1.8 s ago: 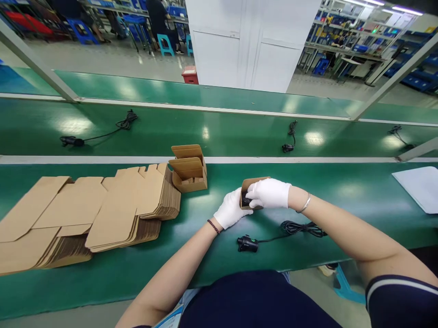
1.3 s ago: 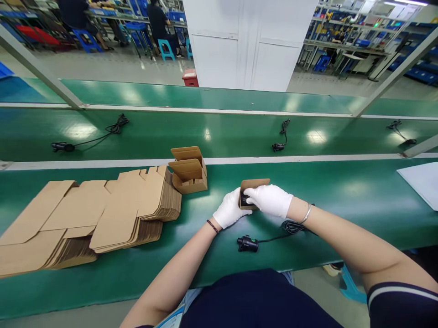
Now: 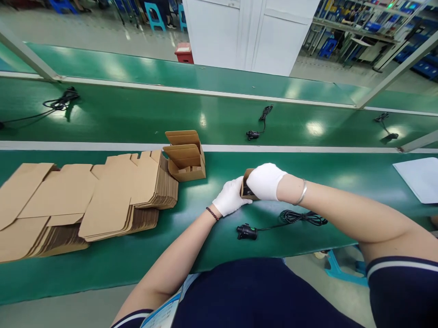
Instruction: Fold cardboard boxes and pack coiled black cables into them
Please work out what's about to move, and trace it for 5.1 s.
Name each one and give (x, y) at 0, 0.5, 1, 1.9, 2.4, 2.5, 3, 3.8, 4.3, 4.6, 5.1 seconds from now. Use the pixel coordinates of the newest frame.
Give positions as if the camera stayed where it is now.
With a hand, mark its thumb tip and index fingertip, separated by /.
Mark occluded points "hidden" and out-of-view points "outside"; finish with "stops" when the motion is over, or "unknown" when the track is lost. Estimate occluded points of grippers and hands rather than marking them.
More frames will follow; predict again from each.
small brown cardboard box: (248, 185) (264, 184) (259, 179) (253, 168) (251, 171) (252, 173) (256, 167) (276, 164) (286, 176) (310, 188) (273, 142)
coiled black cable: hidden (260, 191) (257, 184) (249, 174) (245, 179) (245, 179) (248, 173) (270, 172) (284, 181) (308, 197) (270, 145)
left hand: (250, 201)/(250, 182) (252, 200)/(249, 182) (250, 200)/(248, 181) (250, 203)/(249, 188) (252, 202)/(250, 187) (253, 202)/(250, 186) (250, 197)/(247, 178) (252, 192)/(246, 174) (246, 191)/(246, 173) (247, 185)/(243, 166) (201, 175)/(202, 174)
right hand: (259, 194)/(255, 188) (253, 195)/(253, 194) (252, 184)/(250, 185) (248, 185)/(248, 186) (252, 199)/(253, 191) (252, 199)/(252, 193) (251, 199)/(245, 189) (256, 189)/(257, 188) (260, 197)/(261, 189) (262, 188)/(260, 185) (261, 156)/(259, 153)

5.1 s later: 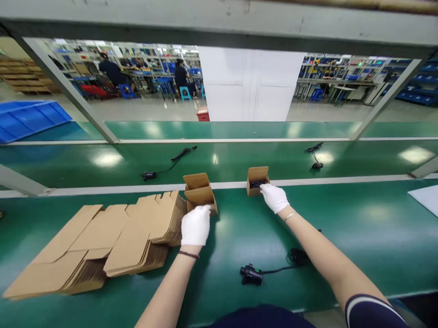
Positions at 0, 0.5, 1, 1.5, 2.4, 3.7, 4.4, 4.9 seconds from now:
small brown cardboard box: (258, 182) (93, 186) stops
coiled black cable: (257, 185) (88, 188) stops
small brown cardboard box: (202, 201) (238, 197) stops
coiled black cable: (315, 156) (315, 156) (306, 148) (295, 193) (263, 218) (255, 243) (266, 242) (244, 234)
left hand: (208, 211)/(210, 210) (241, 210)/(244, 201) (245, 237)/(249, 221) (281, 233)/(268, 207) (248, 229)/(239, 215) (269, 252)/(261, 243) (243, 266)/(250, 273) (245, 231)/(238, 223)
right hand: (262, 190)/(261, 188) (279, 164)/(278, 160) (301, 168)/(299, 164) (273, 216)/(271, 191) (278, 210)/(278, 199) (273, 244)/(265, 222) (250, 248)/(251, 220) (259, 223)/(251, 217)

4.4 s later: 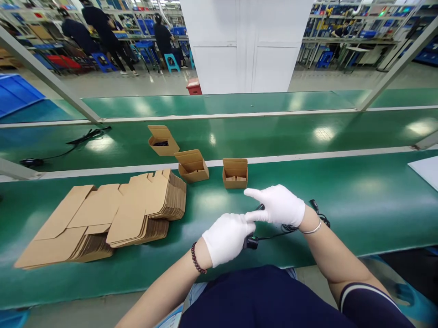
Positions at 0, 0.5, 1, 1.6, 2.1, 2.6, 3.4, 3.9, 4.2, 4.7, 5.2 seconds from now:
coiled black cable: (258, 212) (231, 204) (235, 204) (250, 199) (262, 196) (242, 205) (239, 205) (234, 203) (233, 201) (233, 160) (228, 173)
left hand: (239, 235)/(245, 241) (240, 204)/(232, 197) (238, 201)/(234, 197) (227, 196)/(223, 193) (247, 209)/(240, 199) unknown
right hand: (244, 219)/(246, 194) (253, 197)/(246, 191) (228, 220)/(241, 189) (254, 193)/(257, 180) (268, 181)/(265, 182) (238, 205)/(233, 184) (233, 224)/(245, 180) (230, 216)/(238, 186) (227, 216)/(234, 188) (227, 166)/(235, 154) (226, 181)/(235, 171)

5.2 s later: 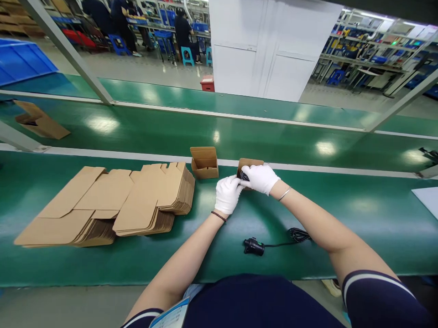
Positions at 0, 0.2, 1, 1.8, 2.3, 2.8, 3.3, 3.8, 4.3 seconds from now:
small brown cardboard box: (250, 170) (250, 171) (250, 173) (249, 172) (249, 173) (249, 172) (249, 173) (249, 173) (261, 143)
small brown cardboard box: (205, 163) (205, 163) (205, 163) (205, 163) (205, 163) (205, 163) (205, 163) (205, 163) (218, 166)
coiled black cable: (244, 175) (241, 178) (244, 175) (244, 172) (247, 174) (250, 176) (253, 176) (251, 175) (263, 143)
left hand: (243, 184)/(240, 183) (244, 184)/(241, 184) (241, 182)/(243, 181) (245, 187)/(243, 187) (249, 190)/(248, 184) (247, 187)/(249, 183) (249, 187)/(248, 185) (229, 184)/(229, 178) (227, 174)/(226, 176)
right hand: (238, 183)/(246, 173) (235, 190)/(244, 174) (247, 181)/(246, 181) (253, 181)/(252, 182) (252, 179)/(255, 179) (255, 184)/(255, 182) (265, 189)/(258, 181) (261, 179)/(258, 178) (262, 166)/(263, 167)

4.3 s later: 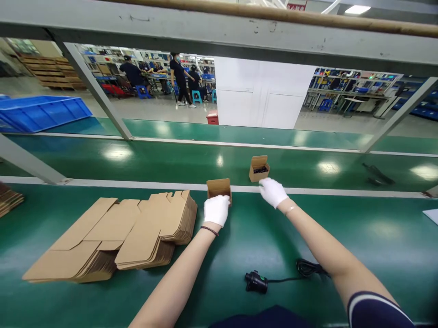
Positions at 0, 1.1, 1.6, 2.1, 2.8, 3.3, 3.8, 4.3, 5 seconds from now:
small brown cardboard box: (219, 192) (241, 199) (241, 199) (241, 199) (241, 199) (241, 199) (241, 199) (241, 199) (236, 197)
coiled black cable: (291, 275) (260, 252) (269, 256) (256, 256) (257, 259) (256, 240) (258, 238) (255, 233) (236, 195)
left hand: (227, 200)/(227, 202) (249, 230)/(238, 218) (264, 260)/(260, 251) (260, 251)/(252, 223) (258, 249)/(255, 234) (271, 249)/(255, 221) (256, 244)/(246, 224) (243, 243)/(244, 216) (231, 207)/(231, 203)
right hand: (261, 191)/(262, 192) (281, 272)/(272, 250) (261, 234)/(259, 233) (267, 251)/(259, 244) (269, 248)/(260, 243) (251, 261)/(255, 224) (259, 237)/(259, 225) (243, 245)/(252, 215) (232, 196)/(232, 188)

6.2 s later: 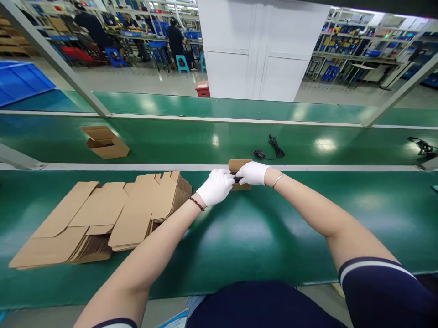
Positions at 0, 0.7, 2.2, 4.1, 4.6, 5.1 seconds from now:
small brown cardboard box: (240, 175) (240, 174) (244, 171) (281, 147) stops
coiled black cable: (237, 179) (236, 176) (240, 177) (281, 151) stops
flat cardboard box blank: (144, 205) (144, 205) (144, 205) hidden (282, 203) (293, 217)

